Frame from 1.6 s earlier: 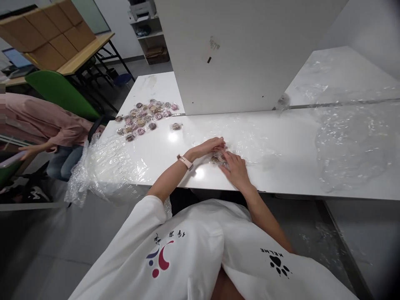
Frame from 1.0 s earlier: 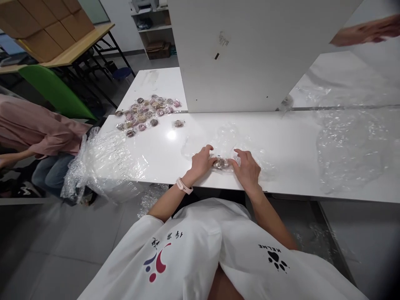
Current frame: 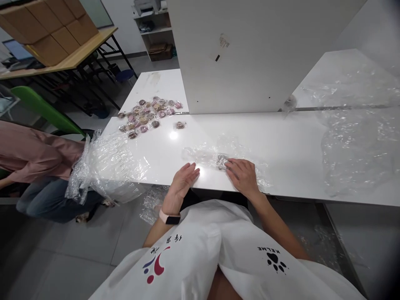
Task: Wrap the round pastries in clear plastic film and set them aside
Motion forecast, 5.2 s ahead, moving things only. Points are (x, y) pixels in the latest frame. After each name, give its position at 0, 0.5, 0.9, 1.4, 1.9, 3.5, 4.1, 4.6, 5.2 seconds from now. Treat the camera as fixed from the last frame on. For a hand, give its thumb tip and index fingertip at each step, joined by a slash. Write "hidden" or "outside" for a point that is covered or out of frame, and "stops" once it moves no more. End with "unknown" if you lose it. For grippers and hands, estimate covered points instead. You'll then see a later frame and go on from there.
clear plastic film sheet: (224, 158) (234, 161) (234, 161) (228, 160) (226, 162) (301, 101) stops
clear plastic film sheet: hidden hidden hidden hidden hidden (342, 156) (245, 152) (233, 155) (225, 149)
left hand: (195, 165)/(190, 162) (238, 180)/(238, 166) (236, 181)/(236, 170) (220, 167)/(229, 162) (231, 154)/(228, 154) (189, 134)/(183, 128) (190, 143)/(189, 131) (208, 155)/(207, 144) (240, 182)/(250, 171)
right hand: (230, 169)/(227, 165) (247, 174)/(242, 170) (247, 167)/(240, 172) (227, 162)/(221, 153) (228, 169)/(230, 154) (303, 157)/(318, 149) (201, 201)/(192, 191) (267, 186)/(267, 183) (245, 171)/(240, 160)

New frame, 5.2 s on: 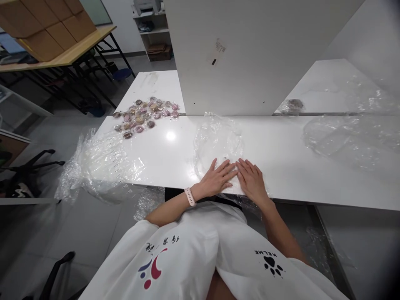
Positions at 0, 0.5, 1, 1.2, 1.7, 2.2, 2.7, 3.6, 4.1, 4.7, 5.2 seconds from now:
clear plastic film sheet: (220, 150) (222, 154) (217, 149) (218, 146) (218, 148) (220, 150) (224, 151) (221, 157) (228, 160) (219, 161) (214, 161)
round pastry in a clear packet: hidden (219, 177) (213, 167) (211, 164) (213, 166) (213, 169) (211, 166) (213, 168) hidden hidden hidden
left hand: (234, 183)/(244, 172) (214, 196)/(215, 174) (226, 183)/(226, 170) (210, 170)/(210, 159) (182, 164)/(180, 163) (210, 171)/(212, 167) (209, 166)/(210, 161) (178, 164)/(177, 167) (214, 169)/(214, 161) (213, 175)/(221, 169) (211, 180)/(214, 164)
right hand: (239, 172)/(234, 162) (246, 200)/(254, 212) (205, 152)/(199, 158) (219, 152)/(211, 153) (222, 172)/(218, 160) (230, 173)/(222, 166) (229, 166)/(225, 161) (217, 183)/(210, 172) (213, 180)/(208, 174) (225, 168)/(218, 158) (217, 180)/(207, 163)

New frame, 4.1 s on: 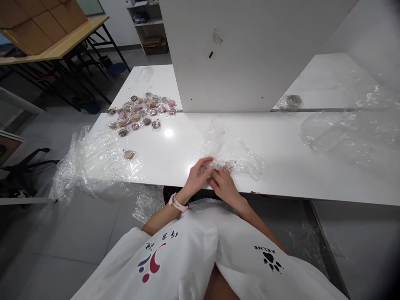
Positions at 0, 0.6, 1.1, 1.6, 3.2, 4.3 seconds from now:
clear plastic film sheet: (225, 158) (216, 159) (212, 159) (214, 156) (218, 178) (291, 97)
left hand: (211, 168)/(211, 159) (210, 173)/(219, 167) (208, 179)/(211, 162) (209, 162)/(205, 157) (222, 168)/(224, 181) (202, 171)/(203, 166)
right hand: (210, 178)/(205, 173) (222, 166)/(215, 156) (214, 178)/(204, 162) (214, 163)/(217, 156) (236, 180)/(220, 175) (300, 125)/(317, 113)

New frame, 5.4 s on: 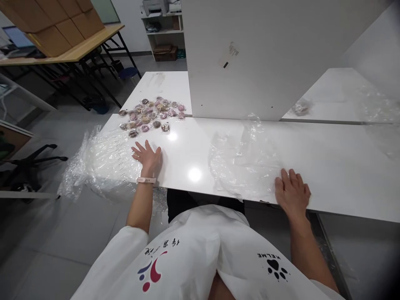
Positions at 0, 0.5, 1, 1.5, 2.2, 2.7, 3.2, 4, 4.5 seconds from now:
clear plastic film sheet: (247, 160) (247, 162) (248, 162) (282, 165) (239, 163) (238, 164) (221, 164) (243, 167) (243, 169)
round pastry in a clear packet: (141, 156) hidden hidden hidden hidden (227, 178) (227, 176) (227, 174) (227, 169)
round pastry in a clear packet: (166, 127) (168, 125) (186, 136) (174, 136) hidden hidden hidden (215, 169) (217, 165)
left hand: (159, 149)/(146, 141) (176, 129)/(169, 121) (190, 141)/(189, 140) (176, 138)/(178, 134) (230, 191)/(249, 190) (231, 191)/(231, 192) (234, 205)/(229, 183) (201, 162)/(206, 153) (216, 163)/(216, 162)
right hand: (278, 179)/(282, 171) (279, 180)/(283, 171) (284, 181)/(287, 172) (245, 181)/(242, 170) (277, 184)/(285, 183) (284, 175)/(280, 183) (205, 165)/(202, 172) (230, 170)/(232, 168) (231, 169)/(237, 178)

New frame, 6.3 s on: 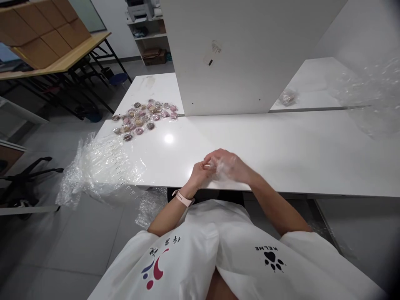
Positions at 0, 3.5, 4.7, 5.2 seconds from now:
clear plastic film sheet: (220, 167) (282, 106) stops
clear plastic film sheet: hidden (238, 164) (249, 167) (232, 159)
crumpled clear plastic film: hidden hidden (381, 139) (369, 139)
round pastry in a clear packet: hidden (162, 159) (223, 143) (236, 151)
left hand: (218, 169)/(214, 167) (167, 157)/(162, 156) (228, 146)/(227, 143) unknown

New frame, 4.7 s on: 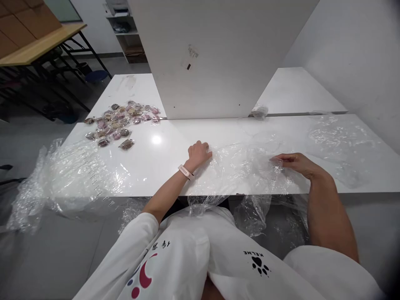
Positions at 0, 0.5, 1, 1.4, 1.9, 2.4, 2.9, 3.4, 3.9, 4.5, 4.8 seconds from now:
clear plastic film sheet: (231, 171) (213, 165) (185, 157) (199, 167) (191, 169) (215, 160) (210, 161) (210, 161) (213, 166) (227, 162) (226, 161)
crumpled clear plastic film: (338, 146) (326, 149) (303, 155) stops
round pastry in a clear packet: (206, 148) (216, 158) (242, 184) (227, 183) (212, 178) (201, 173) (191, 169) (191, 169) (191, 169) (205, 166) (200, 167)
brown pastry in a clear packet: (126, 144) (126, 144) (126, 144) (126, 144) (126, 144) (126, 144) (124, 147) (159, 161) (204, 178) (212, 177) (211, 175)

